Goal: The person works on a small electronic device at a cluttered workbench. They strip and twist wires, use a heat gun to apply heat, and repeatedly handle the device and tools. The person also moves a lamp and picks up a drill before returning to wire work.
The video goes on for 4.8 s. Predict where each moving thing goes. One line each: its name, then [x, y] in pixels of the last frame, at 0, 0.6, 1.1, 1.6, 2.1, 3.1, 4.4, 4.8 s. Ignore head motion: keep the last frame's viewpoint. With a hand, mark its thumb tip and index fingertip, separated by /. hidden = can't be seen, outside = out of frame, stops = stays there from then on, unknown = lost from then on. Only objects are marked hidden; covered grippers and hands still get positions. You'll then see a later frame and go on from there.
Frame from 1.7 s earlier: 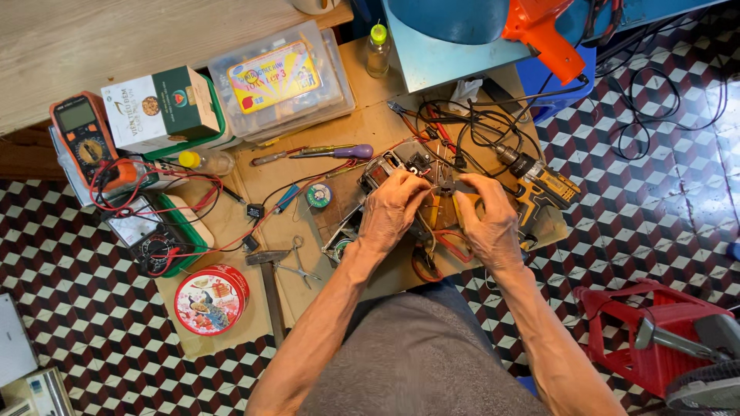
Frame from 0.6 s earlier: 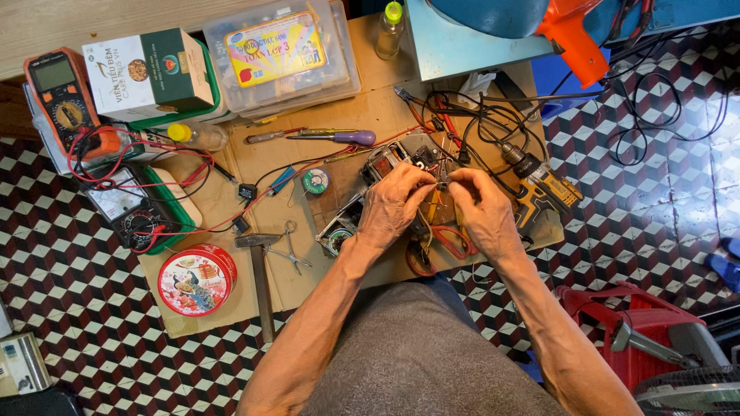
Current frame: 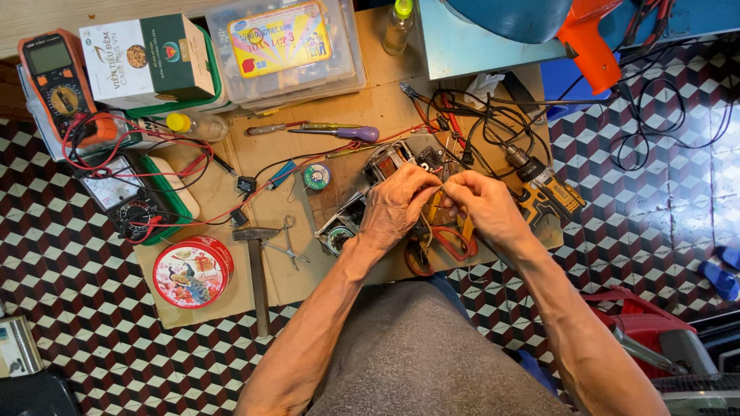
right hand: [451, 187]/[445, 196] [445, 192]/[452, 178] [451, 183]/[444, 189] [448, 189]/[451, 180] [452, 177]/[446, 187] [450, 192]/[458, 176] [464, 168]/[464, 156] [468, 164]/[467, 161]

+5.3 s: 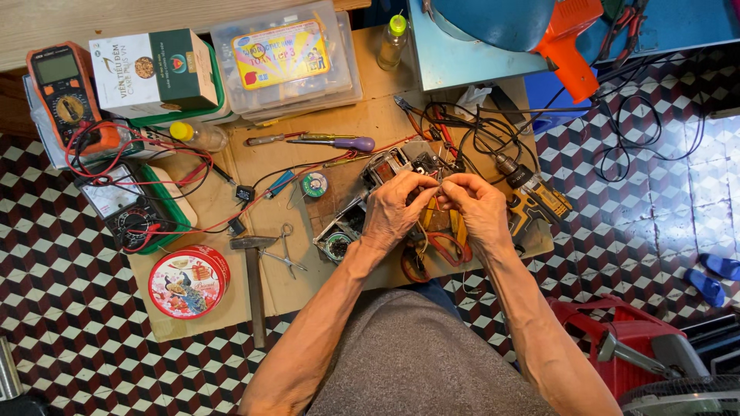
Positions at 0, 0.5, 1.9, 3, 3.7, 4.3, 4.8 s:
left hand: [433, 192]/[431, 183] [432, 195]/[431, 186] [429, 194]/[433, 168] [433, 194]/[431, 183] stops
right hand: [448, 185]/[444, 183] [458, 169]/[453, 169] [440, 195]/[436, 192] [445, 191]/[443, 198] [441, 188]/[440, 197] [440, 201]/[447, 187] [441, 193]/[441, 206]

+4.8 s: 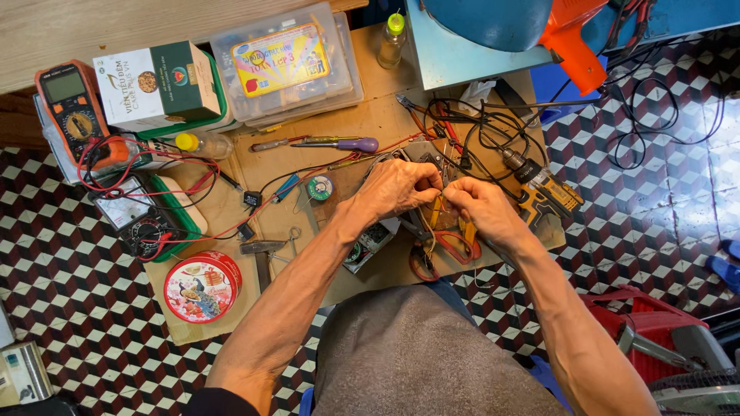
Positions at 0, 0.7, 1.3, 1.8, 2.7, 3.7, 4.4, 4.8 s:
thin motor lead wires: [442, 192] [449, 188] [442, 187] [442, 187] [442, 187] [441, 179] stops
left hand: [434, 193]/[434, 186] [437, 187]/[438, 170] [289, 230]/[284, 223] [282, 261]/[276, 251] [381, 250]/[376, 234] [429, 190]/[429, 177] [440, 178]/[432, 178] [438, 172]/[434, 172]
right hand: [446, 192]/[447, 205] [470, 200]/[470, 184] [481, 218]/[474, 224] [434, 241]/[447, 205] [451, 201]/[450, 189] [460, 180]/[446, 179] [450, 186]/[454, 180] [447, 184]/[445, 177]

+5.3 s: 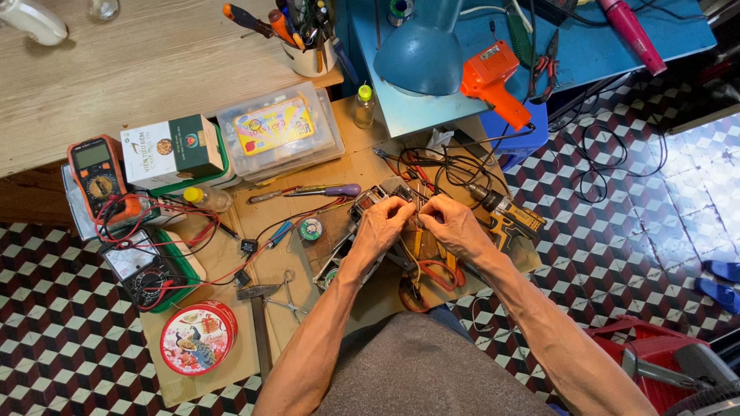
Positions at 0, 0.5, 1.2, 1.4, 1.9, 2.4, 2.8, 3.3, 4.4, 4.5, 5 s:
thin motor lead wires: [416, 210] [420, 214] [424, 197] [428, 199] [424, 199] [423, 198] [422, 200] [418, 198] [419, 204] [418, 202] [421, 210]
left hand: [411, 205]/[408, 209] [416, 221]/[413, 213] [411, 202]/[409, 191] [415, 208]/[416, 195] [416, 206]/[418, 199] [415, 205]/[419, 197] [413, 204]/[415, 193] [408, 203]/[409, 193] [414, 217]/[408, 206] [414, 217]/[411, 205] [412, 214]/[415, 210]
right hand: [423, 218]/[428, 220] [424, 209]/[421, 213] [456, 200]/[456, 192] [454, 200]/[454, 195] [444, 194]/[444, 191] [445, 191]/[443, 188] [430, 194]/[428, 192] [427, 201]/[423, 200] [433, 198]/[430, 191] [433, 198]/[429, 190] [429, 204]/[428, 198]

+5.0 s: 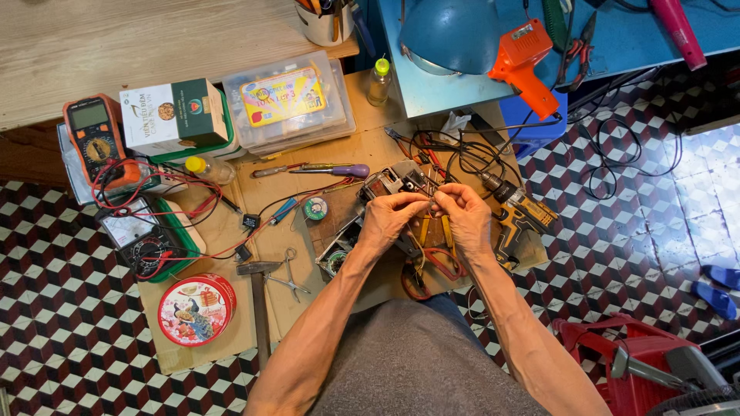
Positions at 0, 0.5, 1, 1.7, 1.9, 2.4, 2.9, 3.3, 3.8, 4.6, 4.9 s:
right hand: [440, 194]/[440, 188] [435, 201]/[434, 195] [433, 201]/[429, 198] [436, 199]/[431, 200] [436, 198]/[430, 199] [436, 197]/[432, 198] [437, 196]/[432, 197] [438, 195]/[433, 197] [435, 197]/[429, 197] [431, 214]/[436, 201] [431, 214]/[435, 206]

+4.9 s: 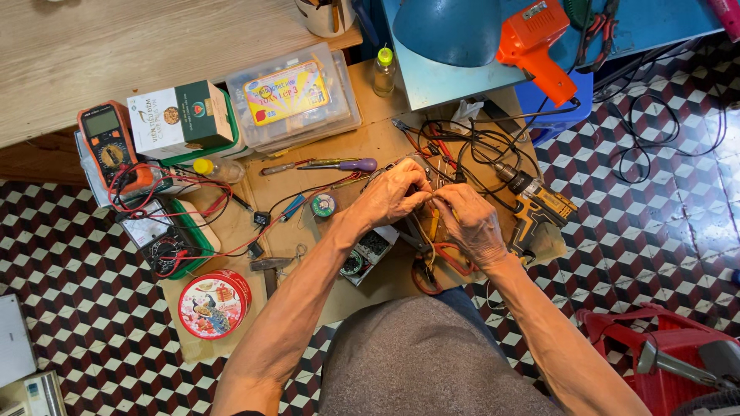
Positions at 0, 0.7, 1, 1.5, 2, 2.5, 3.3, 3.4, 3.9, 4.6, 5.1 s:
right hand: [437, 202]/[440, 194] [438, 200]/[440, 190] [437, 198]/[438, 210] [442, 204]/[445, 189] [439, 194]/[438, 201] [438, 198]/[443, 188] [444, 206]/[449, 193] [439, 202]/[446, 189] [441, 192]/[436, 200] [443, 199]/[442, 200] [439, 201]/[443, 188]

